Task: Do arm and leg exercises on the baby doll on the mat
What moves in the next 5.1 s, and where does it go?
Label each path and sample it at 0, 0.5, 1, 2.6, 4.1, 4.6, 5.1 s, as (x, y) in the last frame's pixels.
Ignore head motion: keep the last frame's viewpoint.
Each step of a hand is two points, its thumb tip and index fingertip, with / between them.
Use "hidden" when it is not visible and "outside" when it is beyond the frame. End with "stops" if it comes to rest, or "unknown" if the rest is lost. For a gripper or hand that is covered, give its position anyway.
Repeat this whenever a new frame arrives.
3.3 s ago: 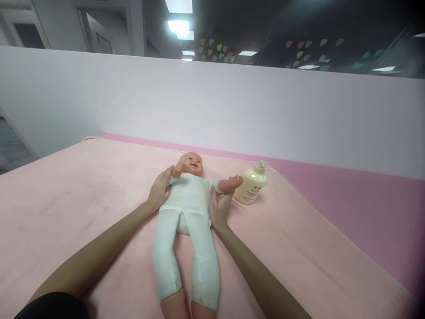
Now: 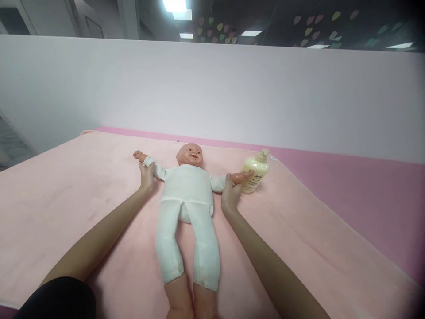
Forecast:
right hand: (230, 174)/(234, 172) (244, 179)/(263, 181) (220, 181)/(230, 167) (214, 187)/(210, 171) (239, 179)/(256, 177) (219, 178)/(226, 169) (239, 179)/(255, 177)

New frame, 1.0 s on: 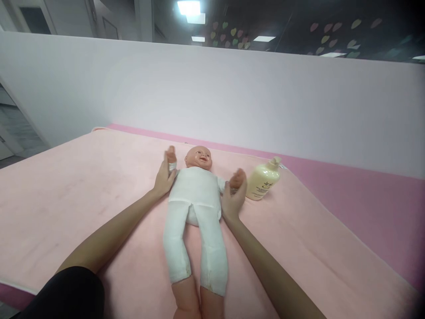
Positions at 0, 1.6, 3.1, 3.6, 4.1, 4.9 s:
left hand: (176, 171)/(168, 153) (175, 177)/(188, 165) (172, 167)/(159, 150) (178, 174)/(180, 158) (166, 165)/(154, 150) (179, 176)/(188, 168)
right hand: (229, 185)/(240, 172) (222, 191)/(219, 174) (249, 185)/(267, 184) (228, 182)/(236, 174) (250, 185)/(266, 184) (218, 187)/(214, 173)

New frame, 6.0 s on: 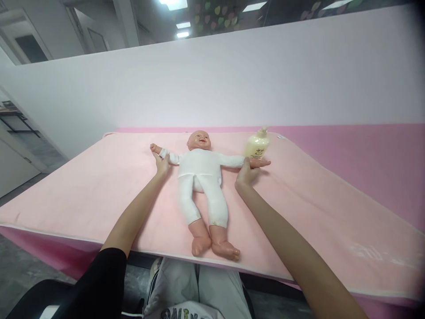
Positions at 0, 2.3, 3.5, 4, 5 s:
right hand: (248, 158)/(256, 160) (226, 162)/(234, 158) (222, 166)/(218, 154) (226, 162)/(233, 157) (222, 166)/(219, 156)

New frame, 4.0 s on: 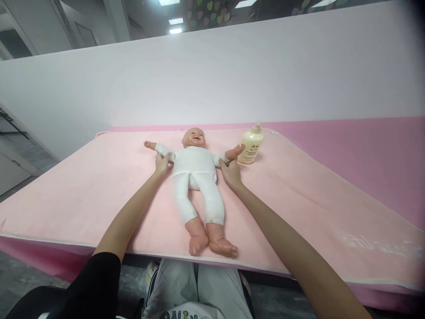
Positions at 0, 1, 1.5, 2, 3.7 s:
left hand: (169, 153)/(166, 151) (175, 159)/(181, 147) unknown
right hand: (221, 159)/(228, 154) (218, 164)/(215, 153) (224, 157)/(226, 158) (231, 159)/(236, 149) (229, 159)/(240, 155)

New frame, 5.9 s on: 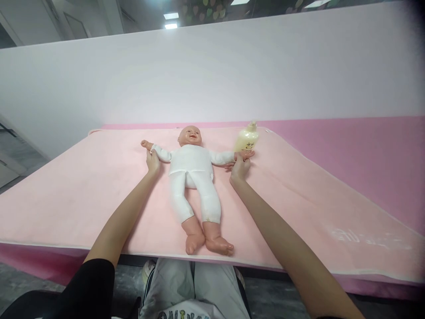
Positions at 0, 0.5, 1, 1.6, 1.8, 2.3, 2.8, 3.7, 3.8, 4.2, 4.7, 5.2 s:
right hand: (237, 153)/(239, 155) (225, 158)/(229, 153) (212, 154)/(211, 151) (208, 145)/(209, 151) (208, 146)/(209, 152) (214, 163)/(212, 158) (218, 166)/(215, 163) (210, 148)/(212, 156) (211, 150)/(212, 156) (214, 161)/(213, 161) (217, 163)/(214, 160) (214, 151)/(214, 159)

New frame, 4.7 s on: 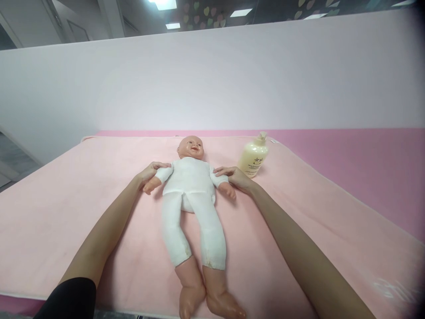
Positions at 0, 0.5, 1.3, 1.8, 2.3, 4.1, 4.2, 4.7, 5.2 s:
left hand: (166, 173)/(167, 168) (167, 157)/(172, 162) (169, 158)/(172, 165) (168, 175)/(172, 170) unknown
right hand: (220, 180)/(217, 176) (217, 166)/(217, 174) (214, 163)/(218, 173) (212, 175)/(212, 172) (218, 179)/(218, 179) (214, 164)/(216, 173) (215, 167)/(214, 171) (217, 177)/(215, 173) (219, 178)/(217, 174)

